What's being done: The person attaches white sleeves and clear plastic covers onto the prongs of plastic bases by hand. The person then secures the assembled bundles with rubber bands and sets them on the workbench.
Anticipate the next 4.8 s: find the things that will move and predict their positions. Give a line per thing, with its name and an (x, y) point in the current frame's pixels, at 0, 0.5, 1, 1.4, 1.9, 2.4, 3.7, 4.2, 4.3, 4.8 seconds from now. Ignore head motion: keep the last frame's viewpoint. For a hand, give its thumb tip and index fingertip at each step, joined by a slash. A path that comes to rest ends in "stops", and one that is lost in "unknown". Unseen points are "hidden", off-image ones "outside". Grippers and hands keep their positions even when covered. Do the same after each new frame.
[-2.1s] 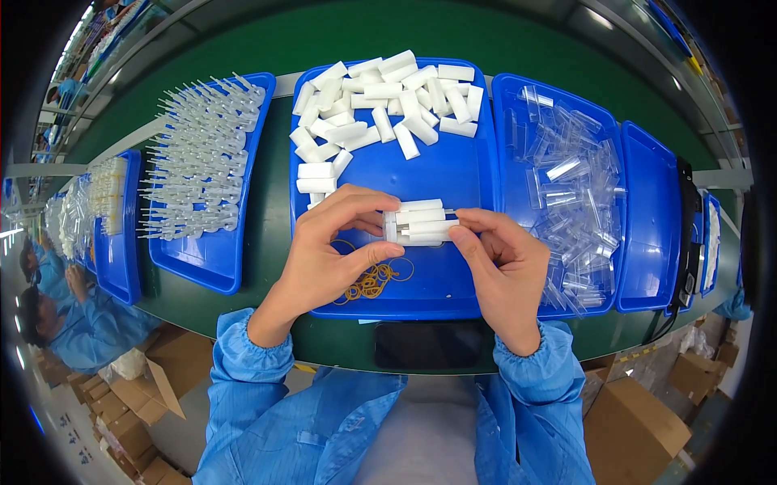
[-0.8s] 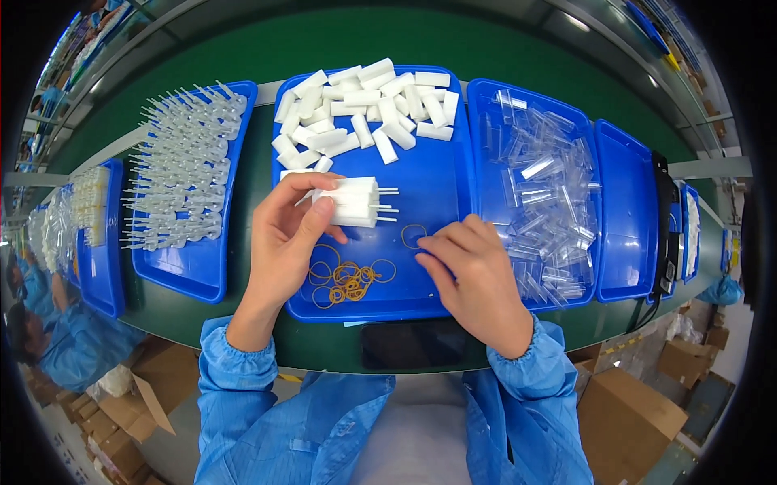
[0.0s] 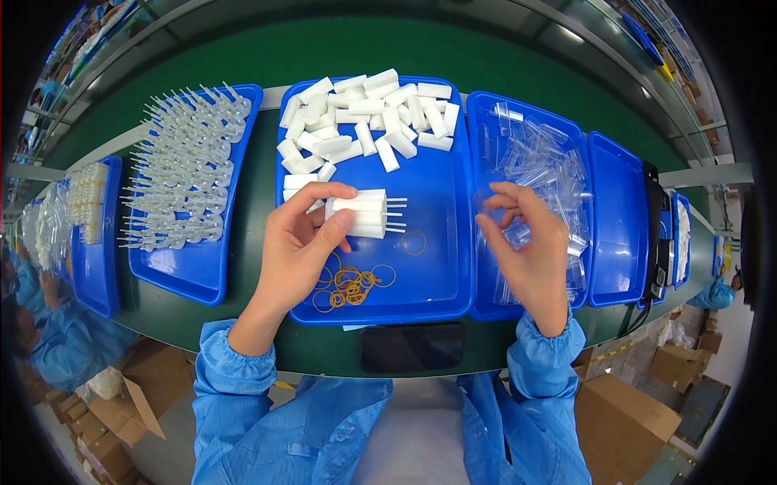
pronged plastic base with white sleeves: (359, 213) (370, 220) (374, 228) (370, 230) (371, 232) (372, 233) (377, 224) (396, 246) (396, 242) (365, 219)
clear plastic cover: (488, 200) (439, 238) (418, 238) (419, 241) (415, 237) (416, 241) (428, 238) (408, 257) (406, 255) (373, 232)
left hand: (349, 214)/(355, 196) (372, 242)/(373, 209) (376, 249)/(377, 215) (374, 252)/(377, 222) (378, 252)/(382, 226) (377, 254)/(381, 229) (347, 219)/(366, 191) (371, 247)/(386, 209) (371, 248)/(389, 214) (348, 219)/(355, 200)
right hand: (487, 220)/(492, 193) (447, 243)/(449, 224) (436, 244)/(432, 227) (429, 249)/(430, 232) (431, 243)/(427, 226) (429, 244)/(423, 229) (428, 259)/(432, 227) (418, 277)/(418, 245) (415, 275)/(415, 244) (526, 253)/(529, 241)

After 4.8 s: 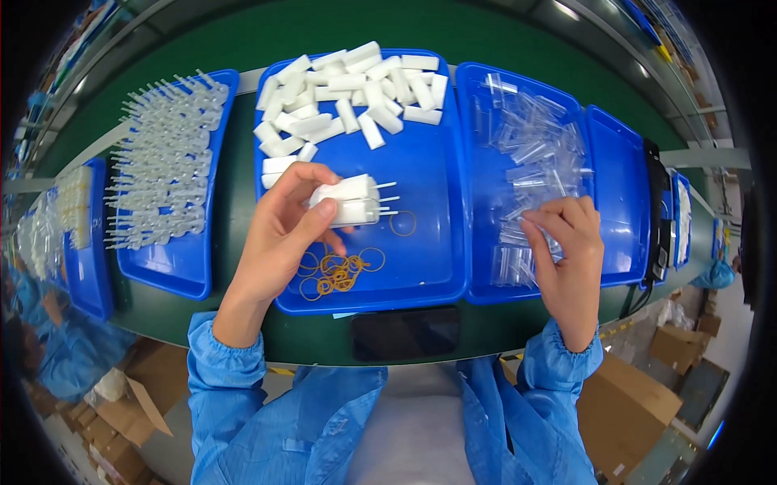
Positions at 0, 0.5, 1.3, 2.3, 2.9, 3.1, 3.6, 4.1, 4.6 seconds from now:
pronged plastic base with white sleeves: (350, 200) (353, 204) (363, 214) (363, 224) (355, 228) stops
clear plastic cover: (359, 213) (362, 216) (377, 230) hidden hidden hidden hidden hidden hidden
clear plastic cover: hidden hidden (449, 208) (422, 225) (413, 231) (412, 228) (413, 227) (411, 228) (405, 228)
left hand: (332, 201)/(339, 181) (339, 204)/(346, 182) (363, 229)/(366, 192) (371, 243)/(373, 212) (368, 241)/(366, 212) (370, 240)/(367, 212) (373, 248)/(371, 218) stops
right hand: (525, 233)/(528, 220) (490, 272)/(506, 265) (454, 226)/(451, 197) (424, 240)/(428, 211) (414, 247)/(418, 218) (414, 244)/(420, 214) (416, 240)/(423, 210) (414, 242)/(419, 213) (412, 243)/(414, 212)

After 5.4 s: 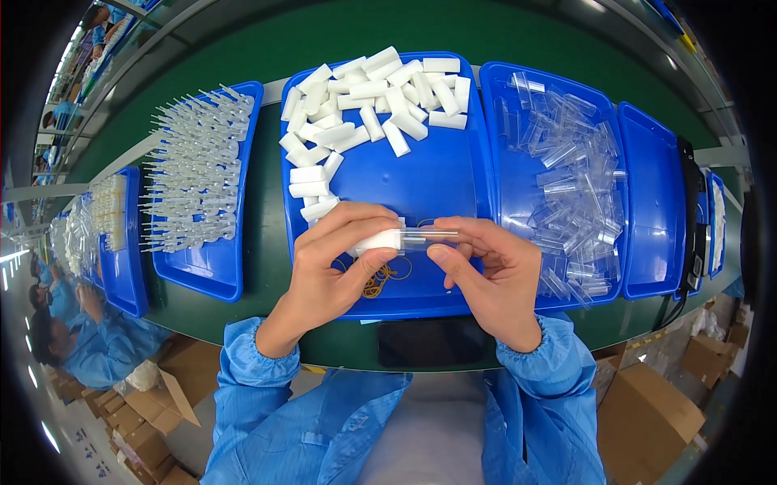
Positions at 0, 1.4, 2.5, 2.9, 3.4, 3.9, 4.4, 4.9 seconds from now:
pronged plastic base with white sleeves: (378, 238) (375, 239) (377, 242) (378, 243) (375, 242) (379, 242) (386, 234) (404, 252)
clear plastic cover: (430, 238) (430, 240) (428, 247) (429, 244) (429, 244) (427, 244) (438, 239) (416, 258)
left hand: (395, 252)/(396, 225) (391, 247)/(395, 222) (396, 261)/(398, 228) (389, 258)/(395, 217) (390, 256)/(384, 235) (396, 261)/(388, 230) (351, 221)/(374, 199) (371, 247)/(397, 226)
right hand: (431, 255)/(435, 223) (432, 262)/(435, 229) (429, 259)/(430, 232) (431, 258)/(434, 232) (430, 261)/(432, 235) (428, 260)/(431, 230) (440, 262)/(442, 230) (424, 281)/(423, 244)

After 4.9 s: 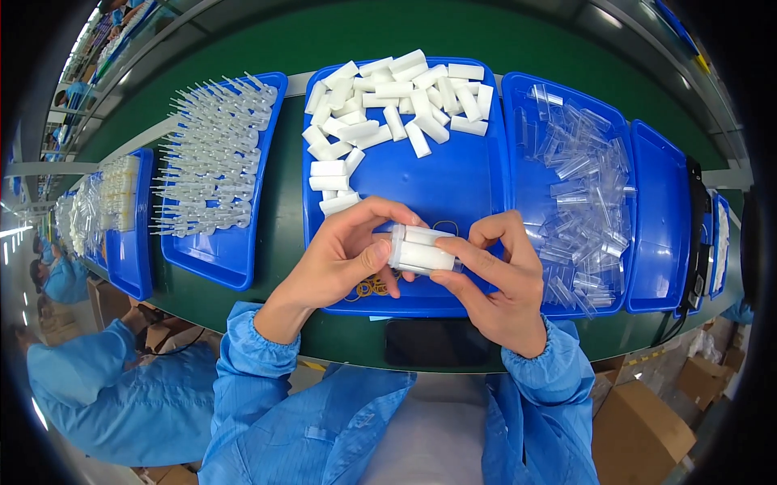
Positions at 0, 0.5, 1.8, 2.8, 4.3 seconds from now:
pronged plastic base with white sleeves: (421, 250) (388, 226) (405, 232) stops
clear plastic cover: (432, 257) (396, 240) (416, 249) hidden hidden
clear plastic cover: hidden hidden (484, 259) (454, 247) (450, 245)
left hand: (390, 242)/(415, 225) (377, 215)/(384, 201) (405, 246)/(412, 212) (414, 257)/(421, 226) (407, 259)/(417, 226)
right hand: (438, 280)/(441, 244) (551, 265)/(557, 252) (488, 252)/(488, 230) (464, 256)/(465, 230) (454, 265)/(457, 232)

